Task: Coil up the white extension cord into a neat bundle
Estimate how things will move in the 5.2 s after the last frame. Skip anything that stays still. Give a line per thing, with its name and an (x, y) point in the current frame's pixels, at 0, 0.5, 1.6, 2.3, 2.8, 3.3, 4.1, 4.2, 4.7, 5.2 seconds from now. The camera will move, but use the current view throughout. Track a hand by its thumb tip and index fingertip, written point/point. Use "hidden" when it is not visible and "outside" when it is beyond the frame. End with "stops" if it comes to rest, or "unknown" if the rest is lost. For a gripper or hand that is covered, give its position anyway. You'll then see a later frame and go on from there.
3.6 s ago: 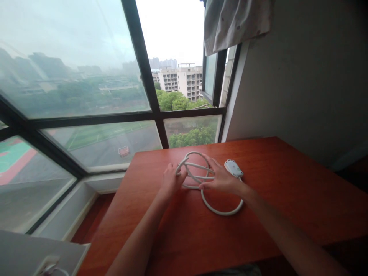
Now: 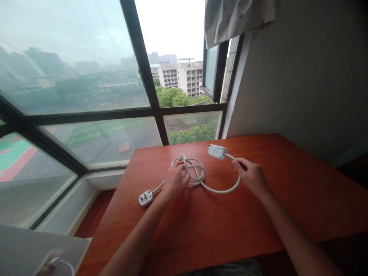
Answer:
left hand: (188, 173)/(189, 170) (187, 175)/(190, 163) (189, 175)/(192, 162) (190, 178)/(194, 163) (191, 178)/(195, 163) (194, 181)/(200, 168) (187, 171)/(183, 156) (178, 166)/(177, 158) (179, 172)/(182, 164) (180, 175)/(183, 167)
right hand: (235, 162)/(233, 165) (217, 158)/(218, 165) (206, 169)/(210, 174) (200, 156)/(197, 157) (203, 156)/(202, 157) (199, 155)/(197, 157) (212, 163)/(213, 164) (211, 164)/(211, 165) (201, 162)/(198, 161) (204, 154)/(198, 150)

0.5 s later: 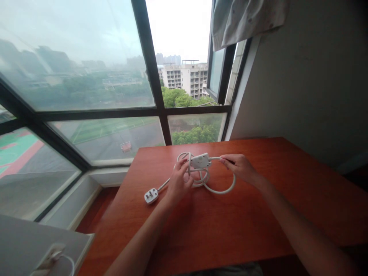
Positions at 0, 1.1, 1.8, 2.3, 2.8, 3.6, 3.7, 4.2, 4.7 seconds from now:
left hand: (190, 175)/(194, 164) (192, 176)/(196, 162) (193, 178)/(198, 163) (194, 178)/(199, 164) (197, 182)/(204, 169) (190, 172)/(187, 156) (181, 166)/(180, 158) (182, 172)/(186, 164) (183, 175)/(185, 167)
right hand: (221, 160)/(221, 167) (210, 170)/(213, 175) (204, 157)/(201, 158) (207, 157)/(205, 158) (203, 156)/(200, 158) (215, 165)/(216, 165) (214, 165)/(214, 166) (203, 163)/(201, 162) (208, 155)/(202, 151)

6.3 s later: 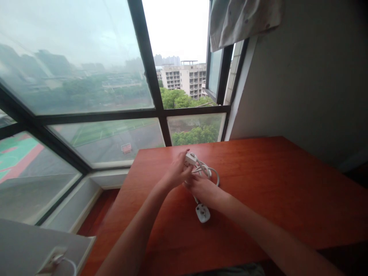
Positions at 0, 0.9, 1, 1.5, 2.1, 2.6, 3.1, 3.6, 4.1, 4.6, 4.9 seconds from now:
white extension cord with socket block and plug: (201, 173) (198, 176) (199, 176) (194, 172) (198, 177) stops
left hand: (193, 166)/(191, 150) (196, 169)/(196, 163) (196, 169)/(195, 164) (192, 169)/(187, 161) (188, 180)/(184, 155) (185, 175)/(187, 163) (187, 179)/(189, 171) (184, 169)/(181, 165) (185, 167)/(180, 166) (187, 171)/(182, 170) (189, 172)/(185, 170)

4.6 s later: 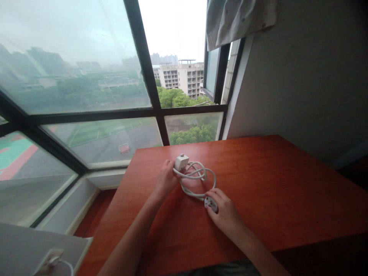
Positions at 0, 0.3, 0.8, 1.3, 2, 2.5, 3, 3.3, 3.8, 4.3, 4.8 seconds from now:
white extension cord with socket block and plug: (194, 176) (193, 175) (194, 176) (194, 175) (195, 170) (193, 168) (191, 166) (190, 164) (185, 167) (182, 173) (181, 172)
left hand: (184, 170)/(180, 169) (187, 171)/(182, 169) (183, 172)/(181, 167) (183, 175)/(178, 156) (189, 188)/(197, 178) (206, 187)/(206, 186) (207, 179)/(205, 181) (204, 176)/(201, 176) (197, 182)/(195, 184) (210, 200)/(207, 198) (201, 194)/(203, 182)
right hand: (209, 205)/(204, 196) (206, 203)/(204, 195) (181, 156)/(182, 156) (178, 152)/(182, 150) (226, 174)/(227, 178) (212, 191)/(211, 189) (204, 199)/(205, 191) (199, 200)/(199, 195) (215, 194)/(211, 184) (218, 186)/(214, 181) (216, 187)/(213, 182)

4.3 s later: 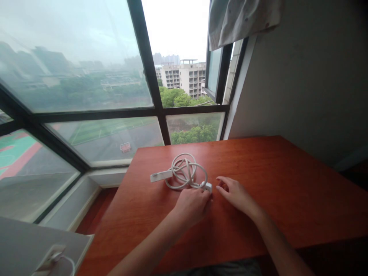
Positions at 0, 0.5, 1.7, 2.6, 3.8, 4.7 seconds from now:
white extension cord with socket block and plug: (183, 172) (182, 172) (165, 160) stops
left hand: (210, 200)/(207, 198) (202, 193)/(204, 182) (200, 174)/(200, 174) stops
right hand: (219, 186)/(215, 181) (217, 187)/(214, 182) (203, 167)/(201, 163) (203, 171)/(200, 167) stops

